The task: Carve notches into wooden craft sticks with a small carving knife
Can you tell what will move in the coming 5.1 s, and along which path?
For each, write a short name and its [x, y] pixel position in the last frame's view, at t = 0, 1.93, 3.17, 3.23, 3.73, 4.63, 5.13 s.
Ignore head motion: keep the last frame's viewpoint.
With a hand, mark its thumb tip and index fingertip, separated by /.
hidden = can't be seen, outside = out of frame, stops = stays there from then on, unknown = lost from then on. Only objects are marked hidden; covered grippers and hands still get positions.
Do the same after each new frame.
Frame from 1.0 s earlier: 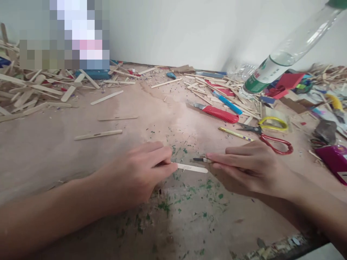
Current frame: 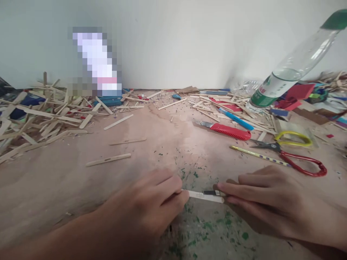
wooden craft stick: [201, 196] [213, 223] [197, 207] [197, 208] [199, 207] [200, 207] [199, 205]
small carving knife: [241, 200] [253, 214] [263, 213] [262, 217] [242, 214] [241, 221] [238, 217]
left hand: [179, 193]/[184, 203] [174, 198]/[144, 250] [201, 232]/[201, 189] [203, 233]/[201, 188] [211, 235]/[199, 185] [211, 239]/[199, 184] [208, 236]/[198, 182]
right hand: [230, 197]/[214, 193] [235, 211]/[233, 227] [243, 213]/[218, 205] [244, 216]/[218, 209] [230, 211]/[218, 215] [239, 215]/[213, 211] [242, 223]/[214, 207]

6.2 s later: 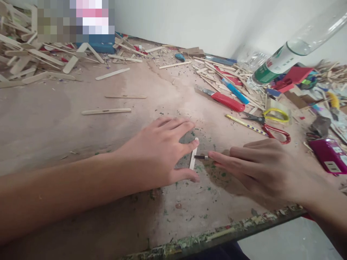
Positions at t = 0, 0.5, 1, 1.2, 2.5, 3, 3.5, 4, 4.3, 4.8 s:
wooden craft stick: [193, 158] [193, 159] [192, 158] [193, 157] [199, 161] [201, 162] [200, 161] [200, 162] [201, 162] [197, 160]
small carving knife: [225, 162] [226, 163] [234, 158] [235, 156] [226, 158] [226, 156] [225, 156] [225, 159] [234, 151] [243, 188]
left hand: [199, 175]/[195, 142] [198, 175]/[194, 143] [192, 164]/[190, 151] [191, 161]/[182, 161] [180, 162]/[173, 169] [180, 162]/[172, 170] [179, 162]/[174, 169] [179, 165]/[172, 172] [176, 160]/[177, 167] [179, 161]/[176, 167]
right hand: [231, 164]/[208, 157] [229, 173]/[208, 156] [228, 160]/[211, 155] [228, 158]/[214, 155] [236, 160]/[219, 170] [221, 155]/[227, 168] [236, 162]/[221, 169] [232, 161]/[232, 175] [198, 150]/[215, 165] unknown

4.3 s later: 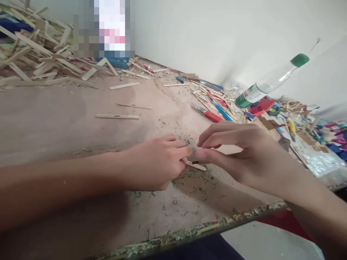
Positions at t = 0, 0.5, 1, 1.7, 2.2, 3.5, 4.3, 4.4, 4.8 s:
small carving knife: [220, 153] [224, 170] [227, 156] [225, 143] [227, 149] [220, 170] [229, 153] [228, 153] [225, 157]
left hand: [173, 163]/[173, 169] [175, 164]/[172, 169] [176, 163]/[172, 169] [177, 161]/[171, 169] [180, 162]/[173, 169] [178, 162]/[169, 170] [182, 159]/[172, 168] stops
right hand: [195, 151]/[206, 164] [240, 143]/[236, 184] [314, 103]/[239, 163] [269, 101]/[235, 155] [241, 126]/[237, 158] [229, 156]/[231, 171] [235, 140]/[238, 161] [234, 138]/[237, 161] [230, 139]/[234, 159]

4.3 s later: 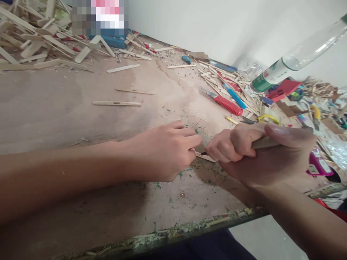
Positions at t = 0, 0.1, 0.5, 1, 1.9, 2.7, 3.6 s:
small carving knife: [252, 144] [251, 144] [248, 149] [248, 160] [229, 149] [232, 154] [238, 155]
left hand: [190, 151]/[179, 160] [189, 151]/[179, 160] [187, 152]/[177, 161] [187, 152]/[177, 161] [181, 155]/[179, 160] [186, 153]/[179, 160] [191, 151]/[181, 159]
right hand: [267, 126]/[262, 154] [266, 124]/[261, 154] [264, 125]/[256, 151] [263, 143]/[258, 157] [215, 150]/[223, 162] [221, 157]/[211, 161] [225, 156]/[216, 150]

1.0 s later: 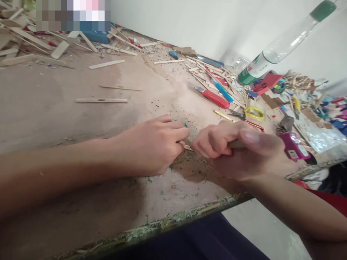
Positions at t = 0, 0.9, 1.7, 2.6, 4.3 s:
small carving knife: [230, 145] [217, 139] [220, 143] [226, 145] hidden
right hand: [239, 125]/[241, 142] [205, 141]/[212, 152] [210, 146]/[201, 152] [215, 146]/[206, 142] unknown

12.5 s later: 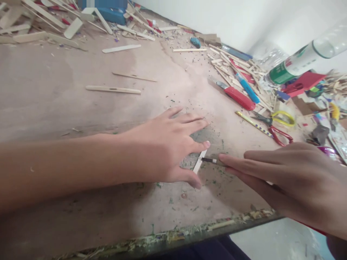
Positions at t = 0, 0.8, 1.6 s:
small carving knife: [239, 168] [233, 175] [235, 172]
right hand: [240, 169]/[216, 170] [227, 172]/[213, 163] [226, 168]/[213, 161]

